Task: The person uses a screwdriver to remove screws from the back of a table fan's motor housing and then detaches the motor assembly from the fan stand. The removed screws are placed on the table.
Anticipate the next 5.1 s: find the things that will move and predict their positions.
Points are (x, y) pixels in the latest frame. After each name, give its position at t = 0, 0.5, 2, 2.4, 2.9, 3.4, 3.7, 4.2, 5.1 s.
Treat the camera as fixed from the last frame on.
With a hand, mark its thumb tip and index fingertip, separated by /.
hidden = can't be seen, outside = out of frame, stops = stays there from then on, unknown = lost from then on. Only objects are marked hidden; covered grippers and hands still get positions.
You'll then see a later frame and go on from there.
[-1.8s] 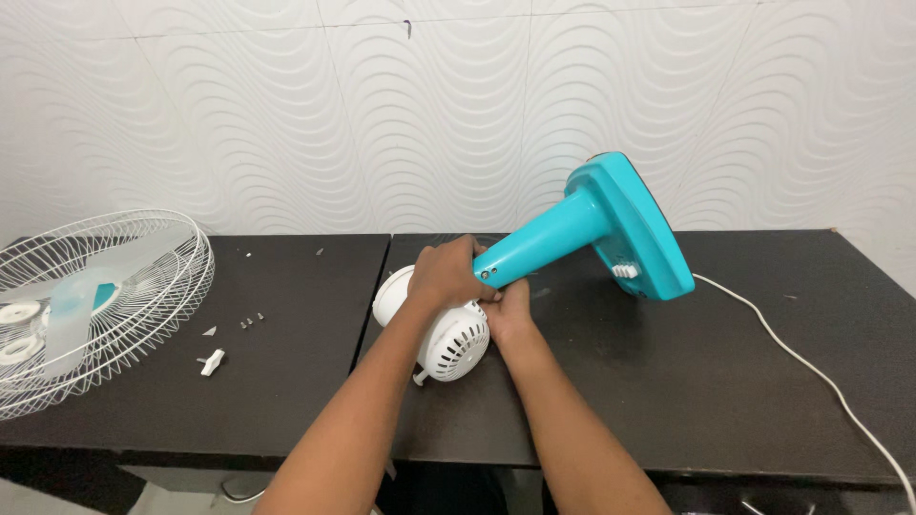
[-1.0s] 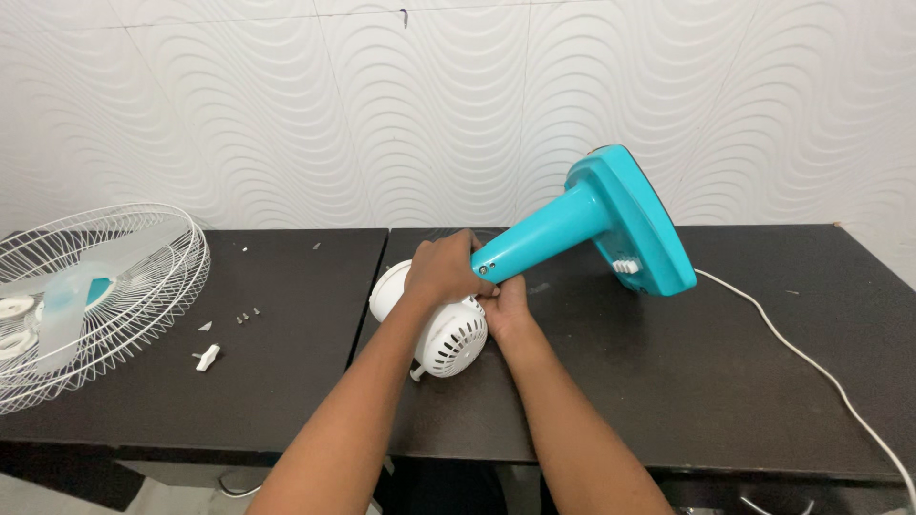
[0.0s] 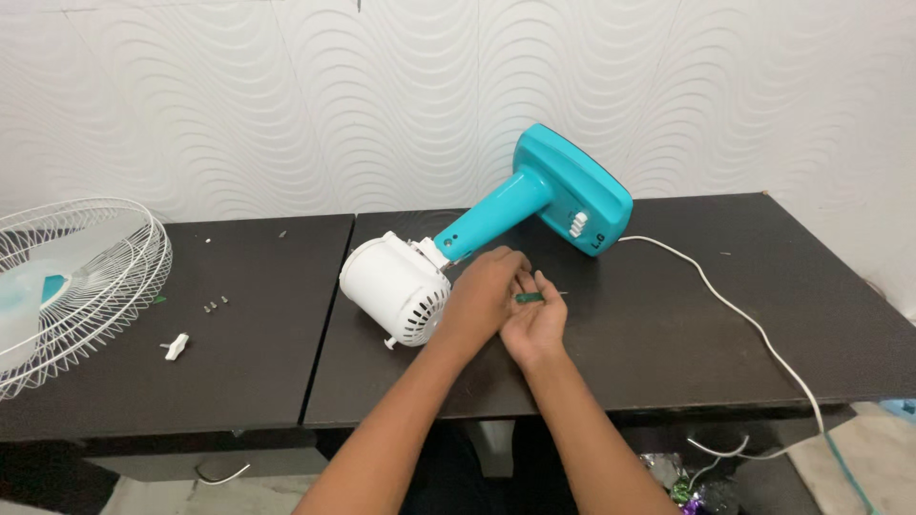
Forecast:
small green-handled screwdriver: (537, 296) (542, 299) (538, 303) (520, 294) (344, 374) (331, 379) (403, 372) (510, 254) (490, 303)
small metal nut: hidden hidden (324, 330) (206, 334) (203, 317) (192, 319) (195, 323) (201, 331) (201, 331)
left hand: (520, 284)/(521, 270) (513, 300)/(518, 280) (332, 331)/(318, 311) (219, 332)/(205, 299) (222, 316)/(204, 287) (205, 323)/(187, 293) (225, 313)/(210, 284) (452, 284)/(434, 243) (451, 283)/(435, 239)
right hand: (537, 273)/(510, 258) (536, 280)/(507, 251) (530, 289)/(505, 262) (485, 288)/(473, 292) (327, 386)/(360, 384) (315, 388)/(350, 388) (378, 376)/(383, 365) (503, 252)/(495, 270) (485, 292)/(474, 300)

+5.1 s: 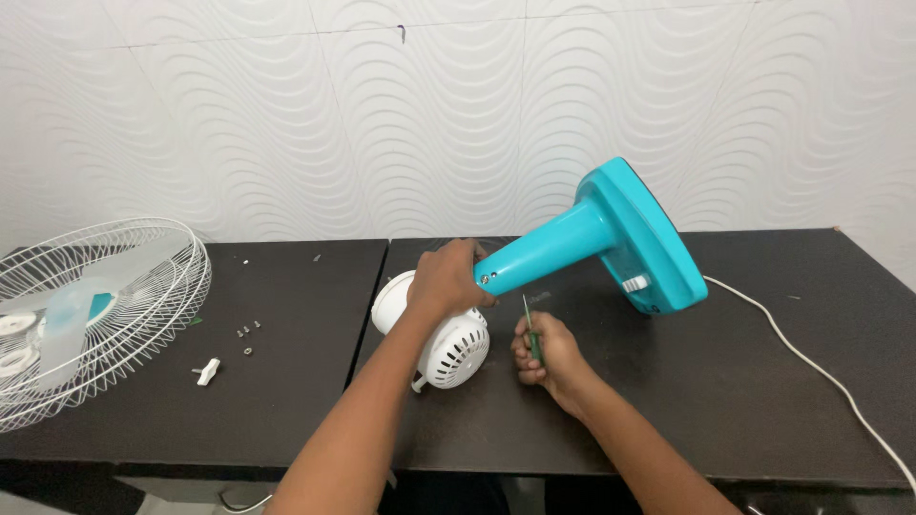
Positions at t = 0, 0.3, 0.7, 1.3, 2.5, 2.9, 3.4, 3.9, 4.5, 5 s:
small green-handled screwdriver: (532, 332) (514, 306) (509, 286) hidden hidden hidden hidden hidden hidden hidden
right hand: (528, 321)/(516, 328) (512, 321)/(506, 301) (511, 290)/(508, 280) (507, 288)/(494, 283) (509, 290)/(496, 278) (498, 280)/(500, 276) (502, 285)/(492, 273) (495, 283)/(485, 260) (496, 283)/(486, 272) (488, 283)/(479, 268)

